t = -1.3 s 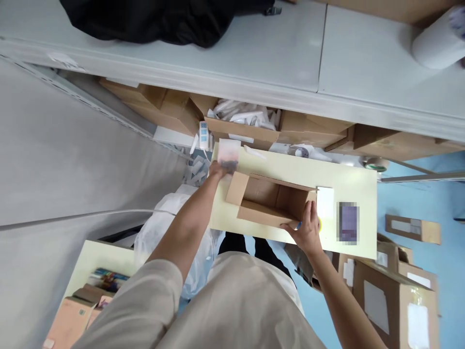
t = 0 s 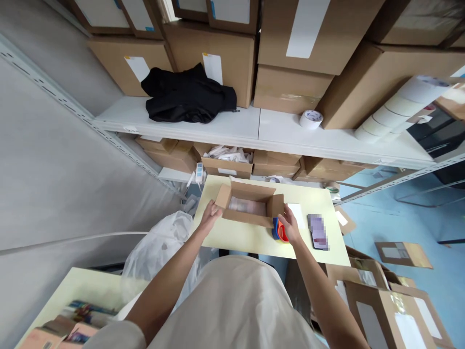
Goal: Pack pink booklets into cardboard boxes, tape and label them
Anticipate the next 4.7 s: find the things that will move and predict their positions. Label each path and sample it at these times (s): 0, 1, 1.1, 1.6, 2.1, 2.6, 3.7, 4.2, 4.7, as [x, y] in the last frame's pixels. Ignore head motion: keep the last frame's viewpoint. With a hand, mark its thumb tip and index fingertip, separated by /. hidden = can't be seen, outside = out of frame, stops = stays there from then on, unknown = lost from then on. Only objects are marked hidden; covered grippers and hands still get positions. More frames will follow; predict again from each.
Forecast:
orange and blue tape dispenser: [280, 230] [280, 230] [280, 230] [280, 220] [288, 207] [261, 203] [261, 205] [263, 203] [287, 208]
left hand: [224, 210]/[213, 196] [233, 210]/[223, 197] [233, 211]/[222, 197] [246, 222]/[245, 201] [244, 222]/[247, 204] [242, 203]/[243, 196] [226, 205]/[226, 204] [247, 228]/[241, 197] [249, 226]/[241, 196]
right hand: [280, 215]/[286, 201] [267, 210]/[269, 193] [266, 212]/[265, 198] [273, 227]/[279, 223] [300, 209]/[299, 219] [267, 194]/[277, 205] [267, 198]/[279, 208] [267, 198]/[278, 208] [290, 204]/[298, 214]

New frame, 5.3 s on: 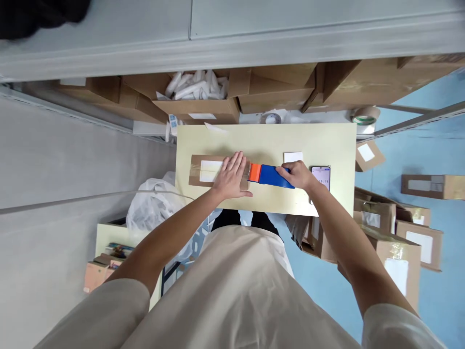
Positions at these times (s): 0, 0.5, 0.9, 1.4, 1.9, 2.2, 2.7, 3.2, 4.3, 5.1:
small brown cardboard box: [219, 173] [220, 173] [218, 173] [220, 172] [222, 172] [223, 184] [221, 177] [217, 176] [234, 176] [227, 179]
orange and blue tape dispenser: [271, 175] [271, 181] [266, 193] [269, 194] [249, 210] [249, 210] [249, 210] [269, 192] [289, 202] [266, 209]
left hand: [254, 196]/[246, 158] [247, 194]/[254, 175] [243, 176]/[244, 152] unknown
right hand: [280, 169]/[291, 180] [265, 173]/[272, 182] [275, 197]/[277, 196] [269, 201]/[273, 191] [236, 189]/[245, 169] [244, 184]/[247, 179] [238, 183]/[240, 175] [262, 198]/[270, 194] [283, 197]/[273, 200] [263, 204]/[255, 209]

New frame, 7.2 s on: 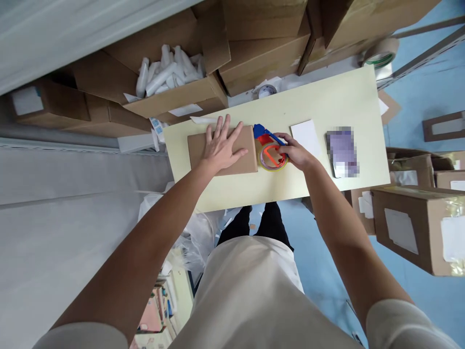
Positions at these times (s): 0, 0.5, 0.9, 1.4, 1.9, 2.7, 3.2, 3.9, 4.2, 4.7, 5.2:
small brown cardboard box: [222, 151] [222, 150] [228, 154] [233, 156] [222, 155] [222, 159] [230, 160] [230, 164] [231, 163] [240, 170] [240, 170]
orange and blue tape dispenser: [271, 147] [270, 195] [264, 139] [283, 198] [269, 150] [266, 200] hidden outside stops
left hand: [244, 152]/[238, 121] [246, 147]/[239, 118] [238, 147]/[227, 115] [241, 142]/[234, 112] [246, 150]/[240, 127] [241, 147]/[235, 122] [216, 170]/[201, 152] [208, 183]/[195, 171] [210, 186]/[206, 176] [208, 175]/[212, 176] [209, 178]/[198, 160]
right hand: [279, 154]/[274, 137] [278, 205]/[272, 182] [273, 146]/[266, 128] [289, 204]/[279, 182] [277, 156]/[269, 140] [272, 204]/[258, 184] unknown

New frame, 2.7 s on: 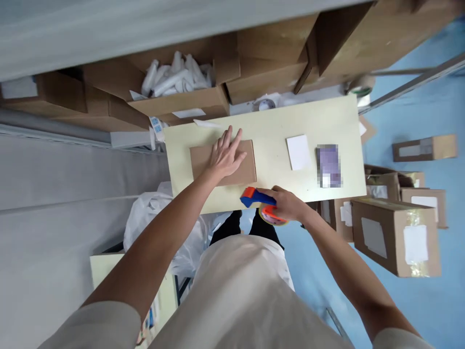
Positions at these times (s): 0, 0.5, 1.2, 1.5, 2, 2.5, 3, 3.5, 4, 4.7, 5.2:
small brown cardboard box: [223, 163] [229, 165] [230, 169] [230, 168] [239, 176] [239, 176] [237, 172] stops
orange and blue tape dispenser: [263, 204] outside outside stops
white adhesive label: hidden hidden hidden hidden hidden hidden [298, 150] [299, 151] [280, 125] [265, 130] [263, 130]
left hand: [243, 154]/[239, 130] [217, 173]/[204, 155] [209, 184]/[196, 172] [211, 187]/[207, 178] [210, 177]/[213, 178] [212, 180]/[203, 162] [286, 163]/[292, 152] [304, 162]/[303, 152] [284, 117]/[280, 109] [303, 138]/[301, 146] [302, 131]/[298, 137]

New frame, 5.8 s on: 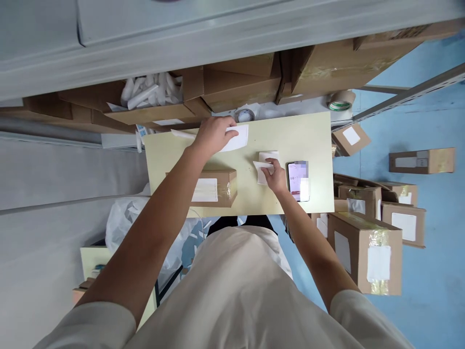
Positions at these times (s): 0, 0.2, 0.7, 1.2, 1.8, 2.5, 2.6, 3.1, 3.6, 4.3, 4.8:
white adhesive label: [231, 138] [232, 146] [203, 192] [145, 222] [140, 227] [137, 247] [137, 249] [135, 233] [177, 218] [224, 209] [188, 214]
white label backing paper: hidden hidden hidden hidden hidden hidden hidden hidden [106, 240] [87, 104] hidden
left hand: [239, 134]/[237, 129] [233, 143]/[232, 137] [169, 218]/[175, 202] [101, 288]/[120, 263] [96, 297]/[119, 279] [98, 306]/[120, 297] [99, 304]/[122, 295] [107, 296]/[123, 292] [90, 246]/[97, 247] [93, 111]/[87, 95] [158, 248]/[168, 239]
right hand: [263, 167]/[265, 159] [265, 162]/[286, 144] [202, 207]/[218, 179] [128, 275]/[107, 275] [126, 283]/[103, 285] [107, 303]/[111, 297] [104, 305]/[110, 298] [117, 292]/[128, 282] [153, 249]/[167, 241] [216, 239]/[222, 235] [157, 268]/[160, 248]

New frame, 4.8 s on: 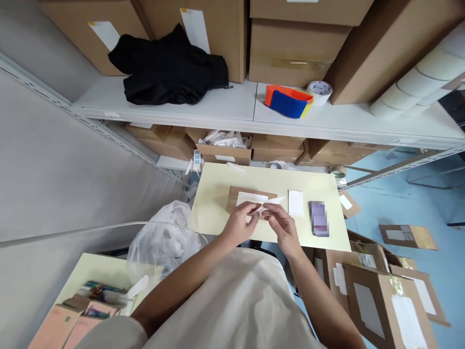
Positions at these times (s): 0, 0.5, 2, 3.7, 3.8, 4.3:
small brown cardboard box: [251, 201] [251, 201] [251, 205] [250, 203] [250, 203] [306, 224]
white adhesive label: [267, 204] [270, 218] [251, 205] [251, 204] [251, 203] [305, 224]
left hand: [260, 213]/[263, 211] [256, 218]/[254, 213] [236, 203]/[233, 189] [236, 203]/[230, 191] [237, 204]/[233, 193] [286, 214]/[282, 194]
right hand: [270, 218]/[265, 211] [289, 216]/[287, 221] [266, 205]/[270, 202] [270, 210]/[275, 206] [271, 210]/[274, 208] [335, 256]/[333, 247]

